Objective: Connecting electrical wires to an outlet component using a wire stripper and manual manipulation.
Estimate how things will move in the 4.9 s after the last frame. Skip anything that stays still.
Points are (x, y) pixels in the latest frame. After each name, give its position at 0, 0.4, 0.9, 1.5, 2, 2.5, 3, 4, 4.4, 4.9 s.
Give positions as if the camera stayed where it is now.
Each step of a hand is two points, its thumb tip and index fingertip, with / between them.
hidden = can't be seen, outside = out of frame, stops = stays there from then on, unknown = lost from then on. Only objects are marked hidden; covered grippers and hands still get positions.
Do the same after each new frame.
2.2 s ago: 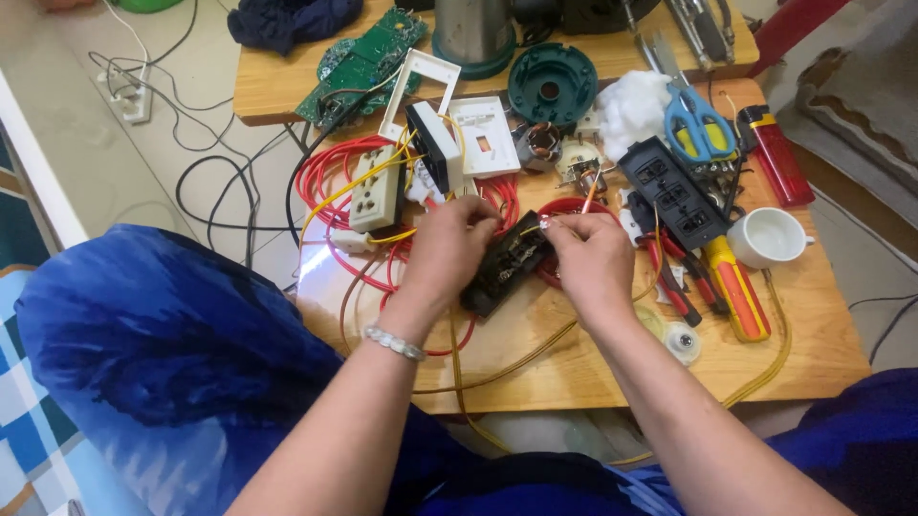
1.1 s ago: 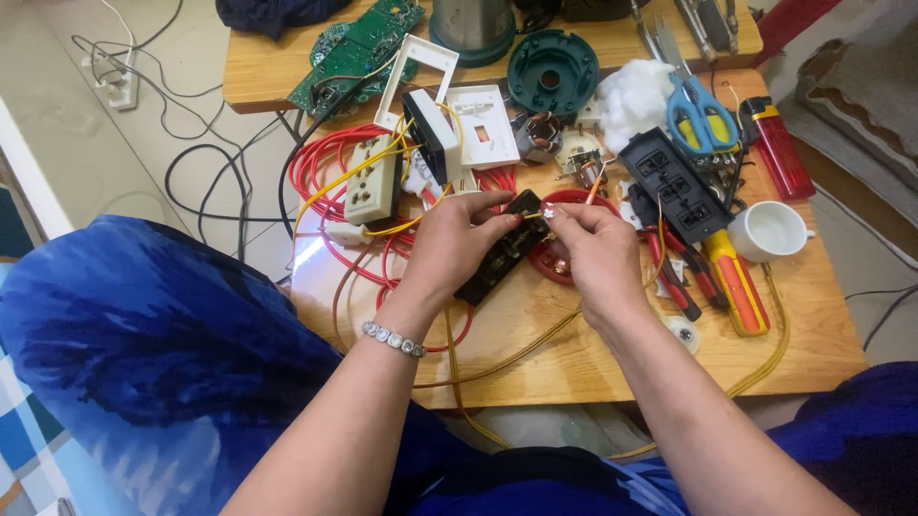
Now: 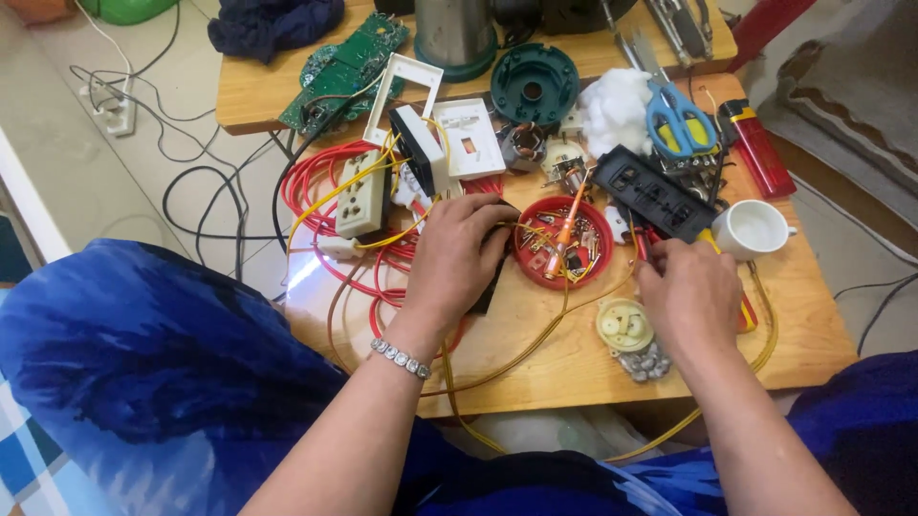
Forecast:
black open outlet housing with metal contacts: (492, 265) (498, 241) hidden hidden (486, 253) (495, 264) (491, 255) (502, 230) (510, 230) (512, 242)
red and black pliers: (653, 248) (648, 242) (609, 214) (567, 217) (607, 206) (691, 157) (600, 214) (521, 282) stops
long yellow-brown twin wire: (559, 317) (560, 318) (553, 313) (542, 314) (556, 319) (564, 331) (534, 301) (493, 257) (490, 254) (499, 267)
black three-socket outlet cover: (654, 193) (648, 190) (633, 196) (636, 204) stops
left hand: (507, 232)/(512, 214) (519, 221)/(517, 196) (534, 209)/(536, 183) (565, 190)/(553, 187) (463, 204)/(475, 180) (490, 245)/(507, 236) (489, 214)/(489, 206) (474, 203)/(474, 195) (482, 205)/(483, 195) (496, 220)/(516, 187)
right hand: (647, 265)/(660, 257) (662, 244)/(672, 259) (661, 197)/(645, 227) (599, 214)/(570, 219) (624, 216)/(592, 203) (679, 184)/(683, 202) (611, 238)/(603, 262) (540, 261)/(516, 282) (534, 258)/(516, 284) (540, 263)/(521, 285)

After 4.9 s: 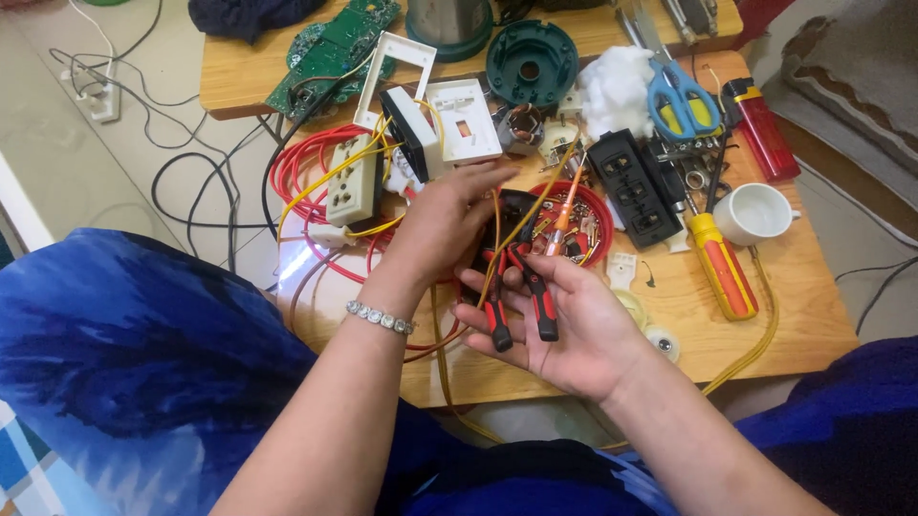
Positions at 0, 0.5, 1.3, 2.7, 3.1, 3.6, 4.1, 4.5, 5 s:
black open outlet housing with metal contacts: (509, 229) (511, 229) (507, 249) (530, 148) (532, 160) (535, 165) (531, 169) (538, 183) (513, 156)
red and black pliers: (514, 272) (515, 294) (509, 301) (560, 271) (553, 265) (545, 266) (541, 251) (591, 221) (538, 278)
long yellow-brown twin wire: (496, 255) (498, 265) (502, 291) (521, 323) (526, 323) (522, 326) (509, 315) (535, 282) (464, 237)
left hand: (492, 206)/(513, 172) (461, 202)/(506, 168) (515, 232)/(513, 200) (472, 161)/(478, 134) (485, 168)/(486, 136) (487, 173)/(487, 142) (481, 176)/(489, 136) (515, 212)/(520, 168) (461, 152)/(480, 155)
right hand: (538, 251)/(519, 273) (535, 272)/(516, 294) (530, 282)/(488, 296) (573, 270)/(552, 300) (549, 266)/(546, 275) (539, 269)/(538, 285) (510, 285)/(534, 267) (559, 253)/(594, 241) (552, 255)/(511, 278)

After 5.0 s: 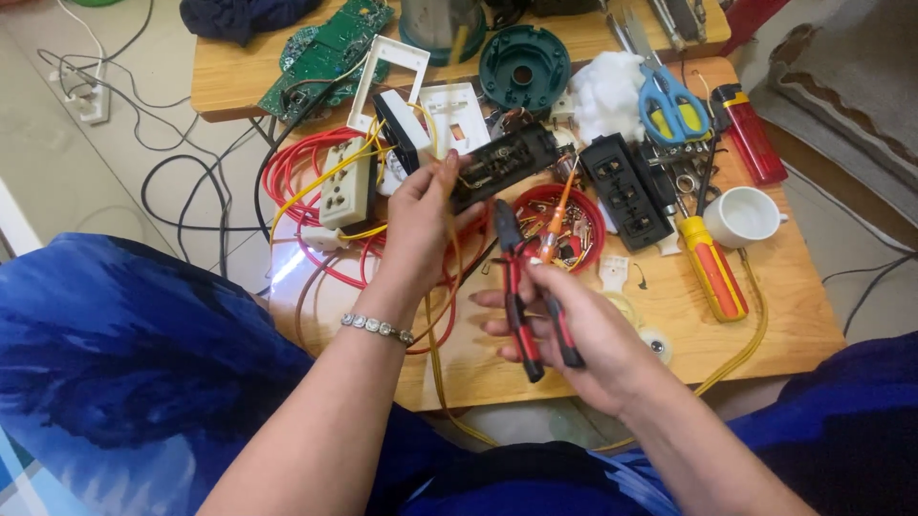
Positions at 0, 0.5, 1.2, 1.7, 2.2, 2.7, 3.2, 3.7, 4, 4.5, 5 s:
black open outlet housing with metal contacts: (501, 163) (508, 165) (514, 191) (519, 219) (513, 222) (516, 202) (521, 198) (524, 172) (523, 165) (498, 145) (508, 158)
red and black pliers: (526, 284) (512, 276) (515, 281) (512, 286) (514, 285) (507, 282) (521, 270) (528, 259) (526, 257) (488, 275) (494, 270)
long yellow-brown twin wire: (453, 244) (458, 246) (470, 243) (475, 243) (474, 247) (440, 242) (438, 243) (441, 236) (439, 238) (425, 235) (445, 236)
left hand: (449, 160)/(469, 163) (455, 161)/(477, 166) (469, 168)/(483, 185) (471, 177)/(483, 182) (469, 176)/(484, 181) (450, 150)/(480, 183) (444, 143)/(477, 171) (444, 136)/(483, 155) (438, 138)/(478, 148) (420, 132)/(465, 145) (448, 140)/(482, 155)
right hand: (540, 261)/(500, 284) (529, 251)/(513, 279) (532, 259)/(517, 291) (531, 259)/(520, 293) (527, 256)/(524, 289) (524, 247)/(521, 287) (532, 246)/(528, 266) (543, 243)/(551, 263) (542, 246)/(549, 265) (510, 265)/(494, 307) (507, 255)/(480, 279)

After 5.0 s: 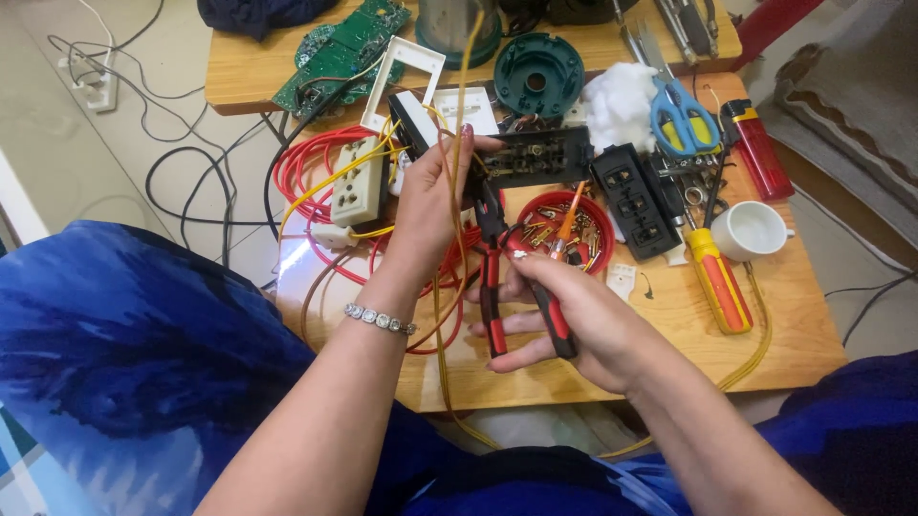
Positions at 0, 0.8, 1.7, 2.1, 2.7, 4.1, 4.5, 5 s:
black open outlet housing with metal contacts: (528, 158) (530, 161) (527, 181) (527, 167) (524, 149) (528, 177) stops
red and black pliers: (509, 269) (510, 264) (516, 270) (524, 266) (554, 248) (513, 256) (512, 259) (517, 264)
long yellow-brown twin wire: (460, 234) (464, 235) (450, 236) (436, 230) (436, 230) (458, 234) (455, 232) (449, 233)
left hand: (469, 137)/(501, 154) (472, 139)/(504, 156) (461, 136)/(494, 168) (447, 130)/(484, 159) (442, 127)/(483, 138) (464, 141)/(490, 161) stops
right hand: (523, 254)/(494, 278) (530, 241)/(515, 280) (537, 249)/(527, 284) (539, 245)/(504, 257) (567, 246)/(511, 231) (517, 278)/(527, 233) (521, 277)/(515, 232) (524, 266)/(505, 238)

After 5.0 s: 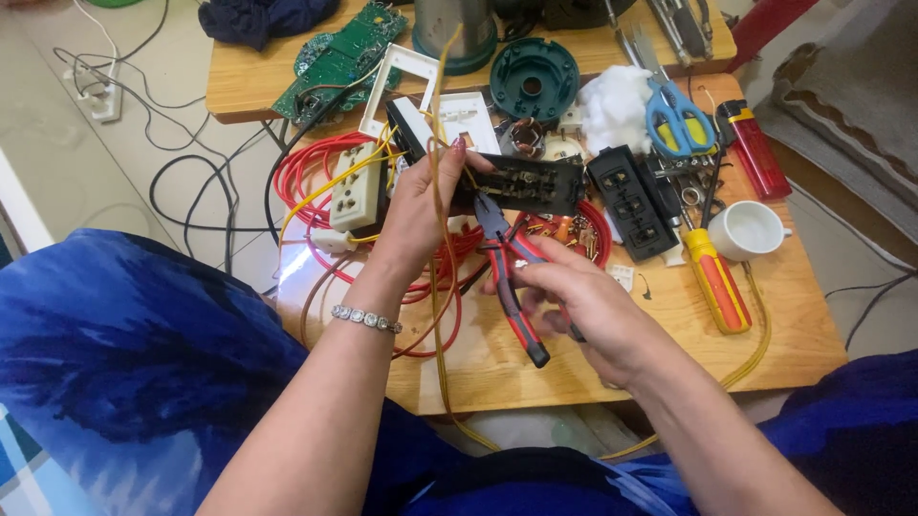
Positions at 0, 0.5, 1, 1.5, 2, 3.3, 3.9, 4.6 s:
black open outlet housing with metal contacts: (519, 185) (530, 153) (538, 145) (519, 149) (526, 175) (530, 155) (525, 147) (507, 147)
red and black pliers: (514, 267) (533, 253) (552, 244) (521, 258) (528, 261) (533, 266) (543, 255) (621, 243)
long yellow-brown twin wire: (446, 236) (424, 236) (428, 238) (434, 237) (461, 238) (422, 238) (430, 237) (443, 231)
left hand: (455, 145)/(485, 166) (441, 133)/(477, 153) (445, 134)/(485, 146) (439, 126)/(485, 147) (468, 139)/(498, 155) (436, 124)/(480, 147) (441, 124)/(492, 137) (470, 156)/(464, 128)
right hand: (521, 269)/(502, 241) (553, 250)/(499, 232) (578, 248)/(501, 217) (532, 272)/(506, 239) (519, 277)/(526, 231) (548, 256)/(502, 240) (554, 257)/(484, 232) (611, 259)/(620, 237)

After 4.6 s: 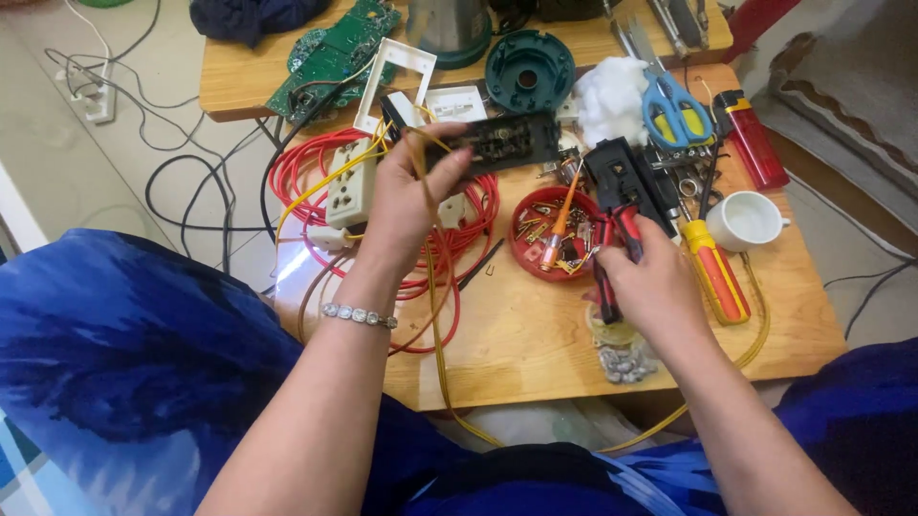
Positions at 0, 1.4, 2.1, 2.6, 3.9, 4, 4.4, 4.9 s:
black open outlet housing with metal contacts: (502, 143) (508, 171) (515, 164) (513, 154) (518, 222) (529, 213) (524, 220) (492, 208)
red and black pliers: (618, 239) (574, 235) stops
long yellow-brown twin wire: (439, 229) (574, 280) (585, 291) (585, 295) (577, 276) (577, 276) (557, 274) (506, 268)
left hand: (464, 152)/(458, 125) (484, 188)/(482, 139) (486, 192)/(481, 114) (478, 185)/(471, 106) (474, 203)/(494, 173) (480, 203)/(494, 172) (488, 197)/(492, 175) (473, 175)/(477, 172)
right hand: (608, 255)/(617, 233) (569, 181)/(561, 184) (595, 188)/(588, 190) (591, 200)/(582, 206) (582, 180)/(573, 188) (581, 180)/(573, 184) (534, 183)/(531, 181) (572, 173)/(501, 194)

